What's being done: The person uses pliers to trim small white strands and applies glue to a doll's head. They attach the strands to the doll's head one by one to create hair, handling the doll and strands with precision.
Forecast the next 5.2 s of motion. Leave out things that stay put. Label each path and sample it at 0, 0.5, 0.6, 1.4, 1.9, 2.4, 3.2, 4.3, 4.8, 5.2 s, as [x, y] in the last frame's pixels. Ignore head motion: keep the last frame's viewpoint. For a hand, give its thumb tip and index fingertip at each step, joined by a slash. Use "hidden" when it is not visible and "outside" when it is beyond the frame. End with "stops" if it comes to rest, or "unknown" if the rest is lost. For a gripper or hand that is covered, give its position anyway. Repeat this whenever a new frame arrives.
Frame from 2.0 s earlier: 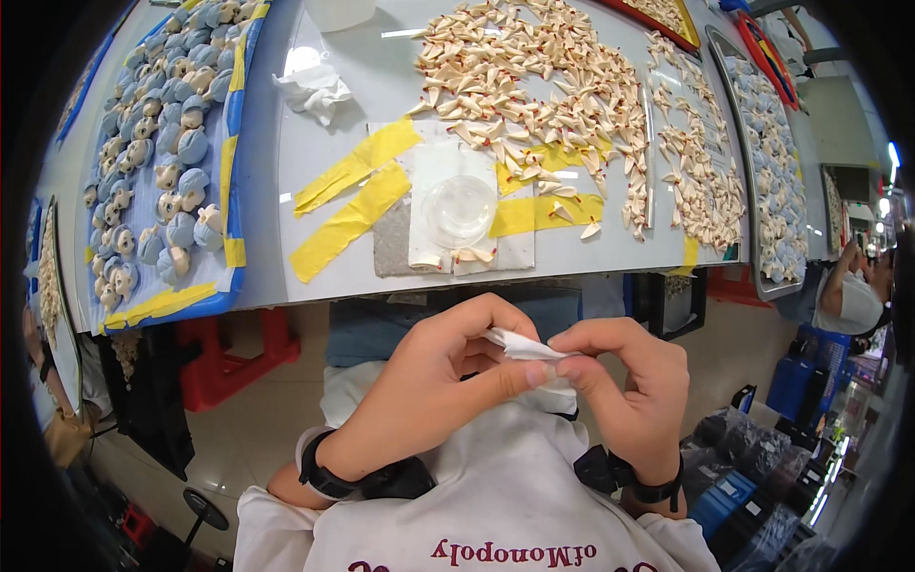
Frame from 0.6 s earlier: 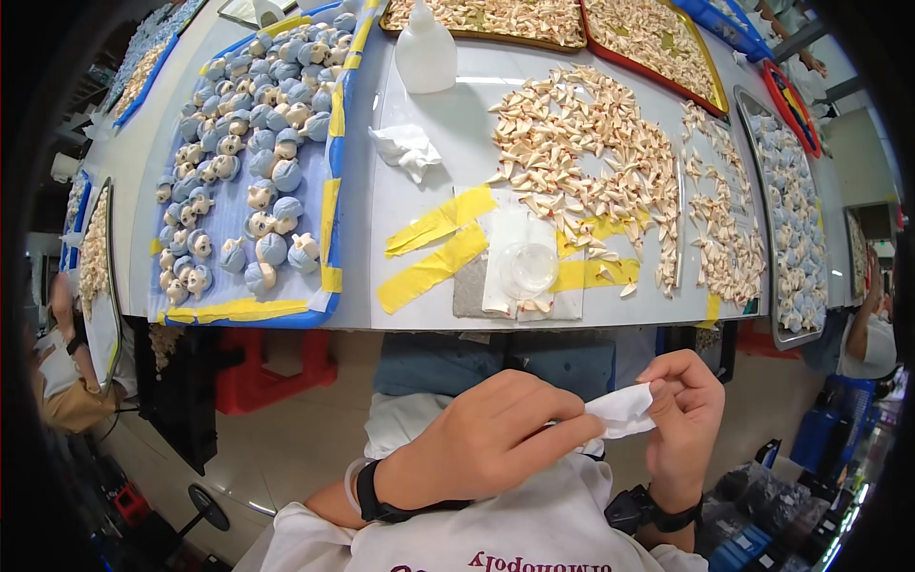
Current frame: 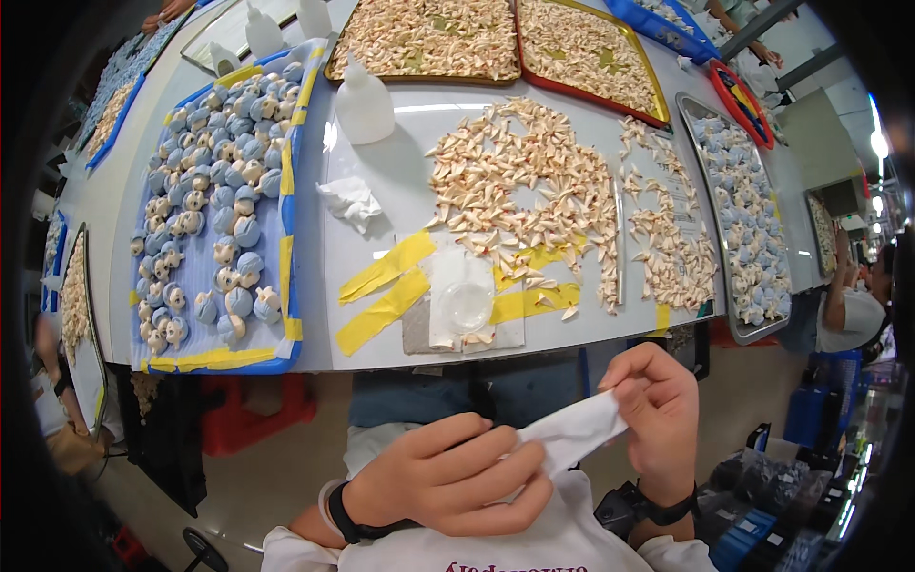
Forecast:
white tissue sheet: [572, 433] [561, 429] [583, 431] [599, 441] [562, 433] [546, 422] [572, 446] [576, 461] [580, 464] [591, 455]
left hand: [519, 464]/[530, 482] [483, 458]/[528, 491] [479, 462]/[526, 498] [530, 461]/[529, 463] [529, 474]/[535, 461] [542, 484]/[550, 477] [546, 467]/[532, 440] [535, 449]/[533, 438] [517, 460]/[512, 456] [503, 477]/[512, 468]
right hand: [612, 386]/[603, 374] [611, 386]/[605, 372] [642, 375]/[639, 358] [739, 411]/[585, 369] [613, 403]/[606, 398] [573, 433]/[551, 382] [569, 442]/[561, 437] [583, 449]/[579, 436] [609, 438]/[610, 425] [624, 440]/[622, 424]

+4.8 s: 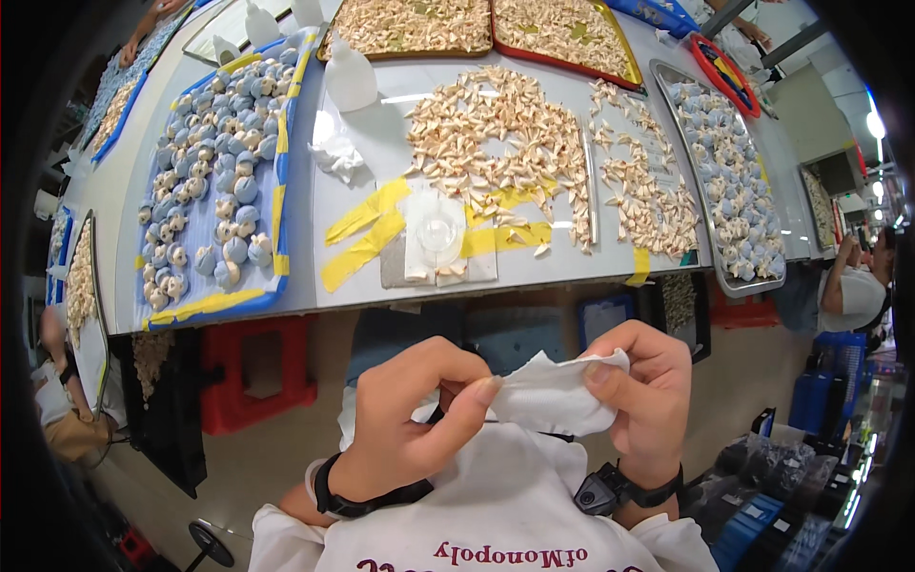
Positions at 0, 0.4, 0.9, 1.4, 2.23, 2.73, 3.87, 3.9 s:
white tissue sheet: [555, 396] [561, 381] [640, 79] [702, 61] [473, 61] [406, 104] stops
crumpled white tissue: [339, 159] [339, 159] [339, 159] [339, 159] [339, 159] [339, 161] [322, 188] [322, 188]
translucent glue squeeze bottle: [350, 77] [350, 77] [350, 77] [350, 77] [350, 77] [350, 77] [375, 59] [380, 54]
left hand: [489, 392]/[484, 387] [473, 406]/[480, 392] [386, 362]/[361, 353] [401, 350]/[379, 342] [405, 332]/[385, 321] [410, 320]/[400, 302] stops
right hand: [586, 371]/[586, 359] [595, 360]/[590, 342] [639, 57]/[634, 53] [699, 50]/[697, 47] [486, 29]/[469, 16] [382, 150]/[358, 137] [374, 78]/[377, 66] [380, 69]/[383, 58]

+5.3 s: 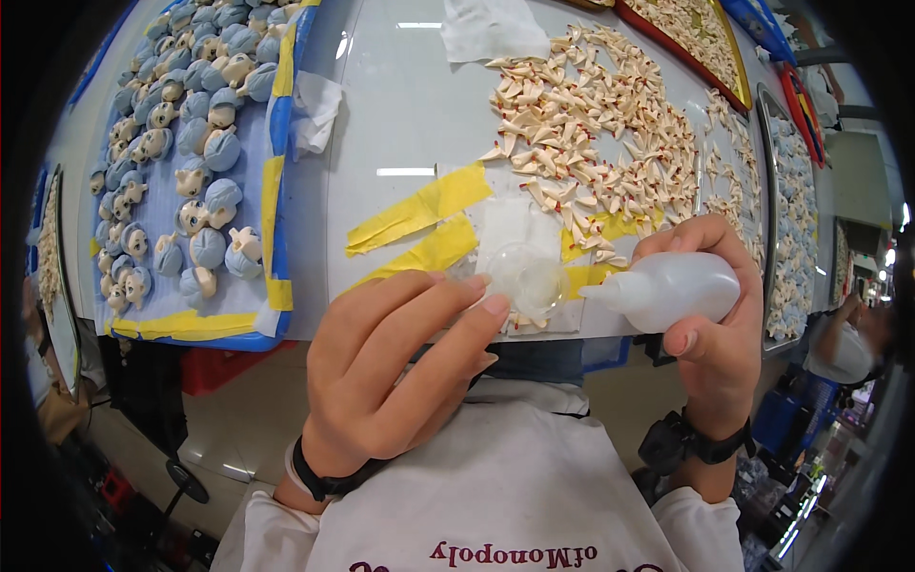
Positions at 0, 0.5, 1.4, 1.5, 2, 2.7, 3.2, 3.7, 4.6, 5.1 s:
translucent glue squeeze bottle: [672, 292] [673, 287] [678, 289] [679, 289] [689, 291] [690, 290] [690, 284] [650, 133] [408, 50] [408, 50]
left hand: [471, 343]/[483, 303] [492, 342]/[488, 311] [495, 308]/[499, 298] [497, 312]/[502, 302] [463, 324]/[466, 316] [452, 302]/[474, 291] [441, 314]/[443, 304] [424, 328]/[437, 318] [421, 381]/[413, 373] [458, 421]/[459, 412]
right hand: [654, 341]/[669, 245] [679, 328]/[671, 238] [689, 330]/[676, 239] [695, 329]/[678, 234] [711, 329]/[686, 232] [710, 330]/[684, 231] [694, 335]/[695, 231] [659, 162]/[653, 60] [643, 50]/outside [514, 428]/[504, 380]

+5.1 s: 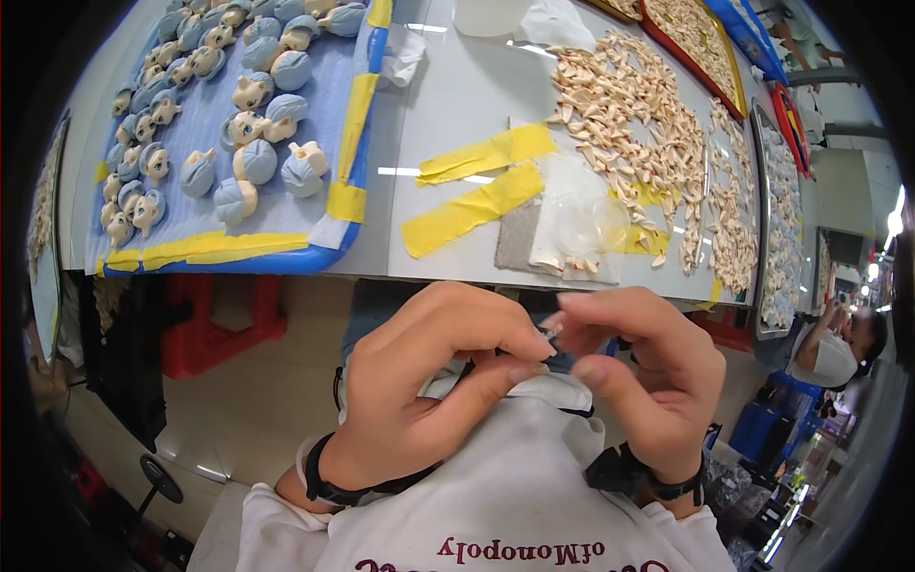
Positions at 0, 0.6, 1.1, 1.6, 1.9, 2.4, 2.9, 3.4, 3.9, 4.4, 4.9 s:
left hand: [516, 366]/[528, 347] [517, 281]/[528, 259] [526, 250]/[531, 223] [531, 258]/[526, 232] [522, 239]/[525, 216] [519, 247]/[519, 228] [312, 388]/[302, 377] [284, 379]/[268, 372] [287, 358]/[272, 358] [397, 374]/[383, 324] [408, 364]/[410, 314]
right hand: [574, 369]/[573, 313] [675, 336]/[677, 336] [643, 369]/[645, 361] [641, 364]/[640, 356] [637, 362]/[635, 354] [638, 360]/[635, 354] [636, 364]/[635, 359] [630, 368]/[637, 368] [644, 363]/[647, 362] [617, 262]/[633, 230] [615, 263]/[618, 235]

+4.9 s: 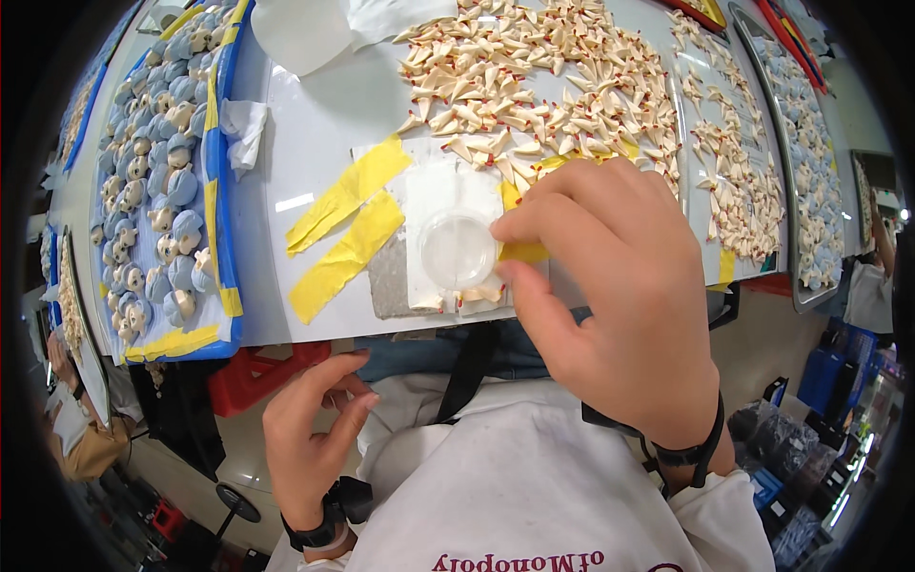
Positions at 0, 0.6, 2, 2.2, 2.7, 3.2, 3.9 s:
blue-handled cutting pliers: hidden hidden hidden [813, 52] [793, 47] hidden [778, 310]
left hand: [370, 398]/[356, 356] [366, 387]/[360, 354] [351, 383]/[335, 383] [337, 380]/[312, 370] [285, 360]/[265, 352] [309, 376]/[291, 364] [402, 425]/[376, 417]
right hand: [547, 270]/[532, 240] [531, 273]/[521, 250] [826, 315]/[832, 309] [861, 176]/[860, 170] [798, 70]/[805, 69] unknown

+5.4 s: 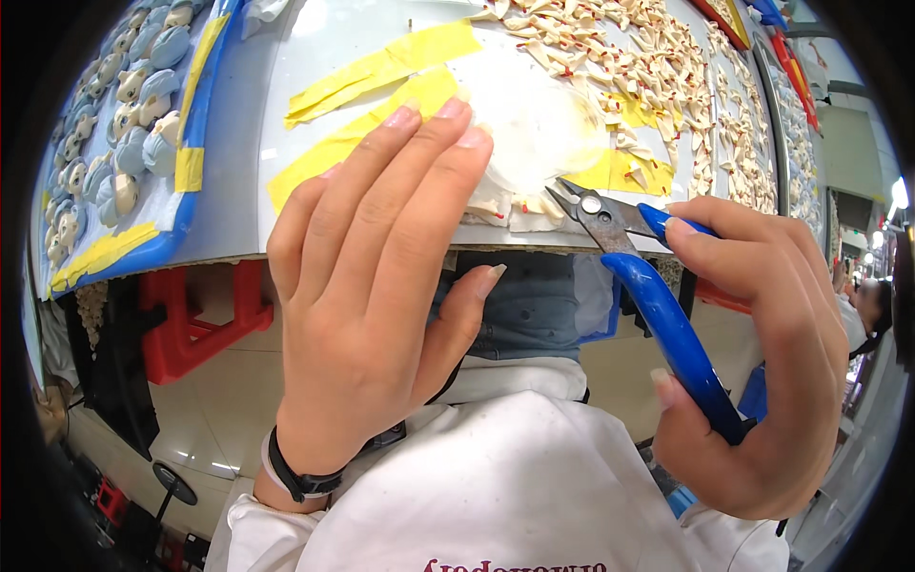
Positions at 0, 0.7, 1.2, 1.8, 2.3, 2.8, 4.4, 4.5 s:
blue-handled cutting pliers: [643, 265] [646, 263] [568, 247] [484, 239] [474, 233] [488, 232] [659, 286] [664, 292]
left hand: [447, 261]/[463, 144] [442, 258]/[458, 177] [409, 265]/[446, 207] [408, 256]/[449, 210] [412, 259]/[452, 213] unknown
right hand: [715, 378]/[691, 235] [726, 423]/[727, 268] [688, 426]/[688, 256] [663, 442]/[677, 274] [655, 434]/[667, 272] [640, 426]/[649, 266] [708, 445]/[718, 293] [708, 446]/[715, 293]

